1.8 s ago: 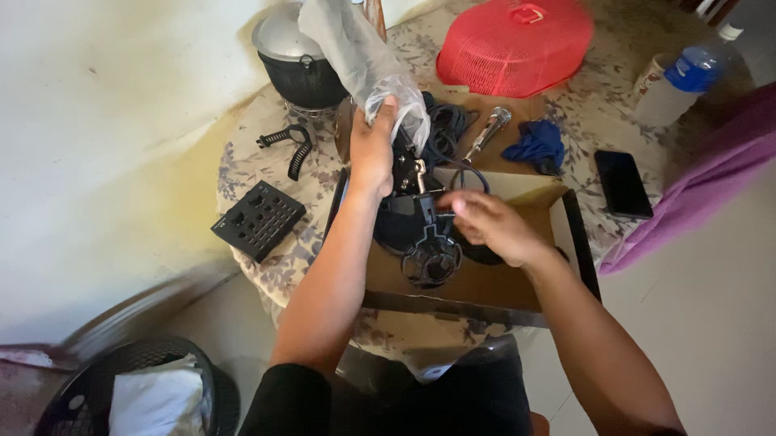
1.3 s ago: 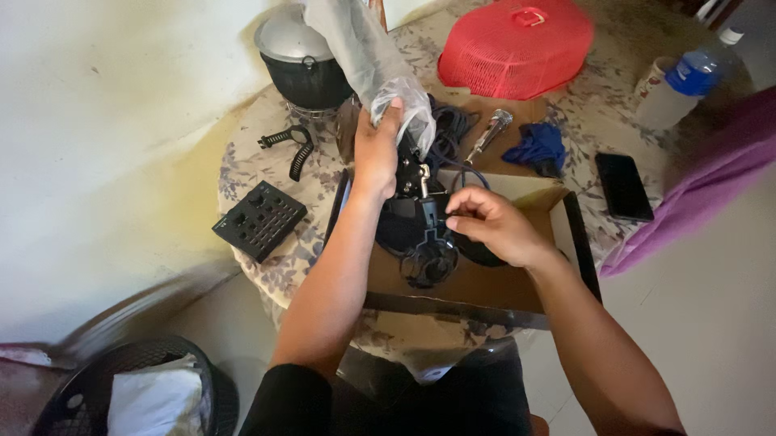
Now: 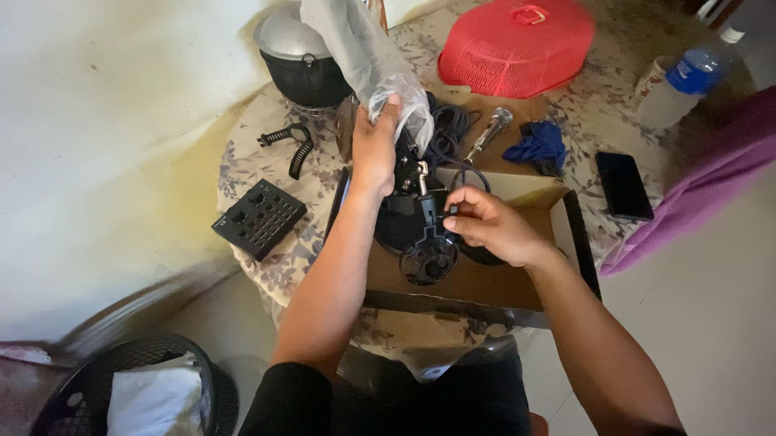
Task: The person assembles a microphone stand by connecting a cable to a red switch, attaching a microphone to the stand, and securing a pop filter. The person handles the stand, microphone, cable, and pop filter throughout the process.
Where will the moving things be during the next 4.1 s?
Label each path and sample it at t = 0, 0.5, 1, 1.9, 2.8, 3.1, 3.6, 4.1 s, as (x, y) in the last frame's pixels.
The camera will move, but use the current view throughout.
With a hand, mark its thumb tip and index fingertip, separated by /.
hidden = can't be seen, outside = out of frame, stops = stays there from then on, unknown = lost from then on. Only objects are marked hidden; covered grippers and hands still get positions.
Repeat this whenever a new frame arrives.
microphone boom arm in plastic sleeve: (380, 85) (379, 85) (375, 82) (370, 80) (368, 82) (331, 85) (368, 82) (410, 109)
black microphone shock mount: (428, 256) (428, 257) (428, 256) (429, 253) (438, 258) (451, 284) (454, 246) (459, 225)
left hand: (392, 98)/(390, 88) (391, 99)/(391, 90) (388, 98)/(387, 89) (380, 97)/(385, 92) (376, 94)/(379, 90) (336, 86)/(347, 82) (378, 93)/(378, 82) (416, 129)/(409, 118)
right hand: (448, 223)/(447, 213) (452, 211)/(441, 220) (447, 223)/(440, 214) (445, 227)/(435, 229) (446, 231)/(441, 237) (451, 249)/(448, 250) (469, 220)/(460, 224) (481, 203)/(469, 204)

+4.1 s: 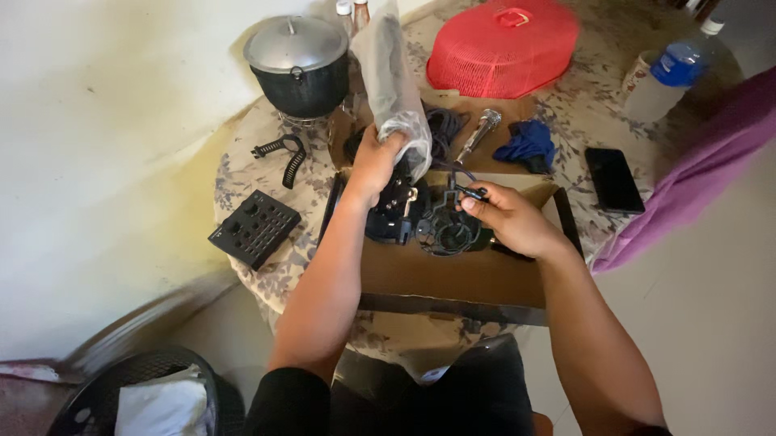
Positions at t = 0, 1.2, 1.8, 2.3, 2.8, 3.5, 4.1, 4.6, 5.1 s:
microphone boom arm in plastic sleeve: (395, 115) (408, 143) stops
black microphone shock mount: (449, 226) (452, 219) (445, 211) (444, 217) (461, 215) (457, 201) (464, 199) stops
left hand: (402, 134)/(396, 124) (408, 137)/(395, 120) (465, 170)/(480, 157) (466, 183)/(481, 174) (471, 188)/(482, 152) (474, 174)/(469, 152) (471, 169)/(462, 159) (470, 173)/(465, 163) (474, 177)/(469, 165)
right hand: (468, 204)/(458, 205) (471, 197)/(463, 197) (475, 185)/(472, 185) (480, 189)/(475, 200) (488, 173)/(484, 168) (510, 167)/(512, 155) (515, 166)/(507, 163) (500, 165)/(498, 156) (489, 172)/(491, 165)

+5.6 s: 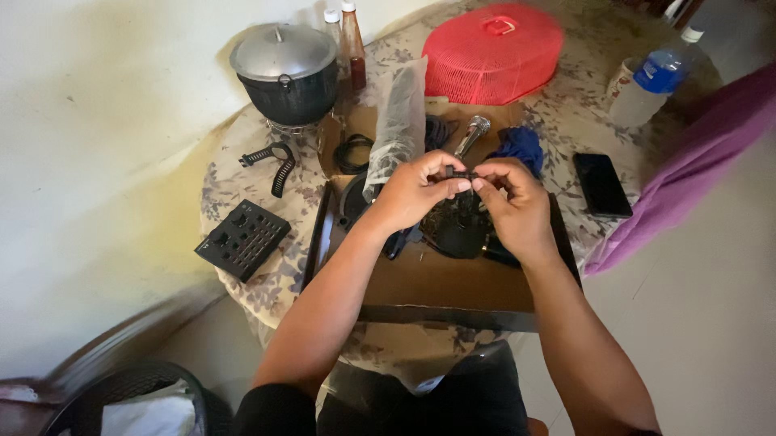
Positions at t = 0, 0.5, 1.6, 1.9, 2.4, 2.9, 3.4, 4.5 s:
left hand: (465, 186)/(463, 173) (468, 188)/(468, 174) (460, 177)/(456, 162) (461, 177)/(457, 160) (461, 178)/(457, 163) (453, 179)/(470, 152) (456, 177)/(468, 159) (459, 176)/(469, 162)

